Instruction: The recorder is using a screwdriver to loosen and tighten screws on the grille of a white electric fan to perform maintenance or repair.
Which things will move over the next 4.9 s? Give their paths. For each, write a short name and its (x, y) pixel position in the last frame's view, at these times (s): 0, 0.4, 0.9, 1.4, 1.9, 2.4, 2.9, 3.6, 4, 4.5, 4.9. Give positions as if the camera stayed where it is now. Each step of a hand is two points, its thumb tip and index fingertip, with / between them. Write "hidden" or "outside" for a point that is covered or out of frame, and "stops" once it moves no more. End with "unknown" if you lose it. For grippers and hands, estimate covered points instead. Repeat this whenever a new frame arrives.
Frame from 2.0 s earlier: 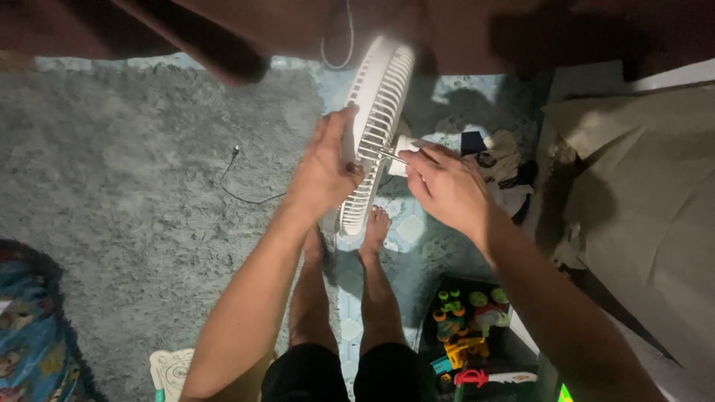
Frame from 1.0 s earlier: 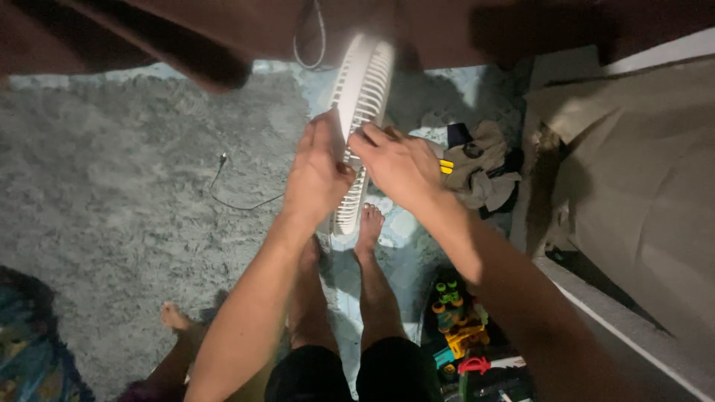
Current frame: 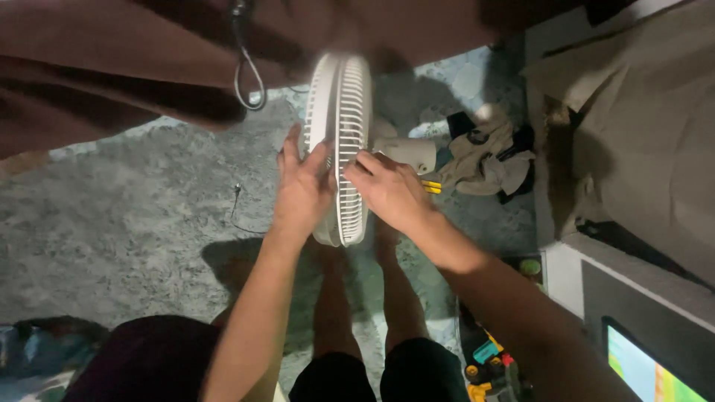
yellow and black screwdriver: (430, 186) (387, 157) (419, 314) (413, 258) (391, 222) (355, 164) (377, 150) (377, 148) (375, 144) (373, 138) (369, 138)
white front fan grille: (321, 140) (321, 138) (320, 163) (310, 148) (310, 146) (313, 139) (315, 138) (318, 141) (314, 141) (309, 140) (306, 140)
white electric fan body with rear grille: (360, 151) (362, 151) (364, 157) (351, 164) (347, 156) (348, 150) (349, 153) (352, 156) (350, 156) (347, 154) (346, 161)
left hand: (332, 175)/(333, 136) (323, 160)/(335, 124) (329, 125)/(321, 101) (321, 219)/(324, 164) (326, 207)/(322, 173) (336, 183)/(329, 166) (335, 181)/(330, 160) (336, 185)/(336, 163) (344, 186)/(329, 154) (319, 184)/(328, 154) (328, 190)/(325, 163)
right hand: (361, 187)/(352, 172) (377, 166)/(376, 152) (398, 250)/(394, 243) (400, 266)/(406, 263) (324, 169)/(341, 132) (359, 174)/(346, 145) (377, 156)/(368, 145) (381, 143)/(370, 144) (375, 146)/(373, 133) (379, 142)/(369, 125) (379, 133)/(369, 118)

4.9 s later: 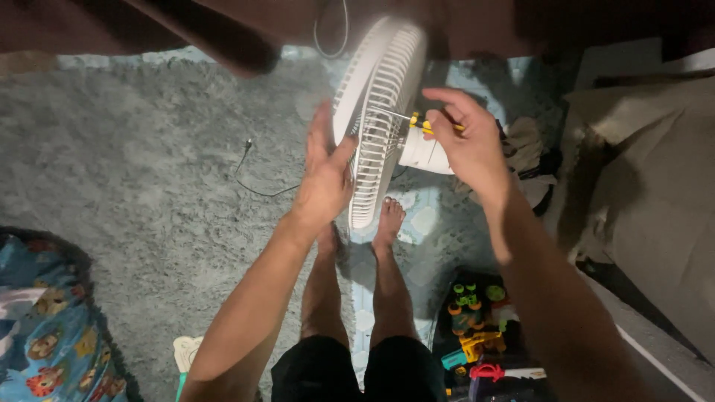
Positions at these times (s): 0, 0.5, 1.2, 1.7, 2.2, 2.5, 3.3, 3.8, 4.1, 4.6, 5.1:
yellow and black screwdriver: (417, 121) (421, 133) (414, 132) (427, 130) (427, 122) (433, 122) (408, 116) (402, 127) (404, 141) (401, 139) (401, 135)
white front fan grille: (352, 106) (363, 105) (354, 104) (352, 104) (340, 110) (334, 146) (363, 110) (347, 91) (349, 90) (347, 92) (343, 91)
white electric fan body with rear grille: (388, 138) (395, 137) (388, 135) (389, 136) (376, 135) (378, 134) (387, 127) (372, 121) stops
left hand: (360, 165)/(365, 135) (362, 163)/(343, 131) (360, 184)/(366, 150) (345, 176)/(363, 145) (338, 152)/(343, 130) (364, 79)/(358, 57) (351, 148)/(344, 95) (338, 162)/(327, 79) (337, 156)/(337, 85) (338, 158)/(324, 92) (337, 156)/(315, 97)
right hand: (430, 118)/(423, 100) (439, 128)/(432, 122) (430, 131)/(424, 115) (433, 138)/(433, 117) (434, 132)/(434, 117) (449, 130)/(447, 128) (408, 126)/(409, 116) (401, 138)/(403, 125) (404, 150)/(404, 137) (406, 147)/(406, 139) (417, 133)/(411, 124)

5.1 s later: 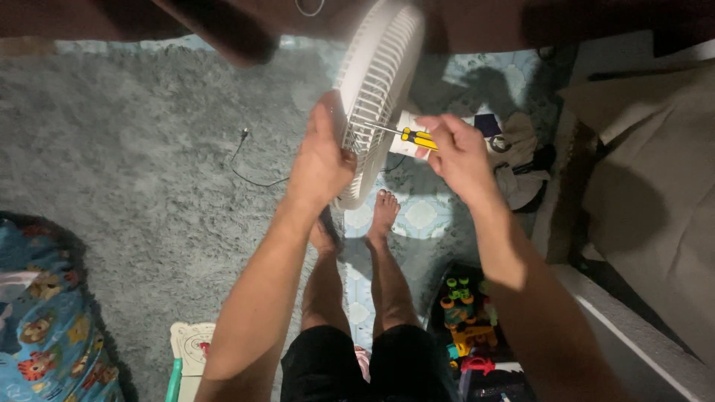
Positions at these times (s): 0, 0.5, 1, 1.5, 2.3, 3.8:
yellow and black screwdriver: (408, 135) (412, 136) (419, 132) (433, 132) (483, 148) (392, 181)
white front fan grille: (351, 89) (350, 94) (352, 98) (360, 106) (339, 134) (370, 57)
white electric fan body with rear grille: (381, 118) (382, 119) (388, 124) (395, 131) (404, 146) (400, 147)
left hand: (343, 154)/(322, 94) (341, 147)/(324, 85) (342, 142)/(355, 101) (348, 159)/(369, 104) (305, 150)/(321, 117) (379, 89)/(344, 38)
right hand: (424, 133)/(418, 124) (420, 141)/(418, 132) (427, 140)/(428, 129) (449, 122)/(445, 113) (495, 154)/(488, 146) (373, 205)/(406, 155)

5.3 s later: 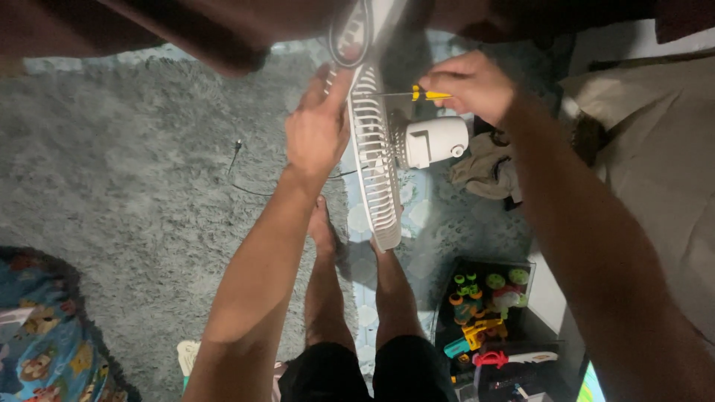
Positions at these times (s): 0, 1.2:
white front fan grille: (343, 73) (351, 59)
left hand: (352, 101)/(352, 55) (342, 104)/(334, 64)
right hand: (425, 85)/(422, 88) (421, 90)/(418, 72)

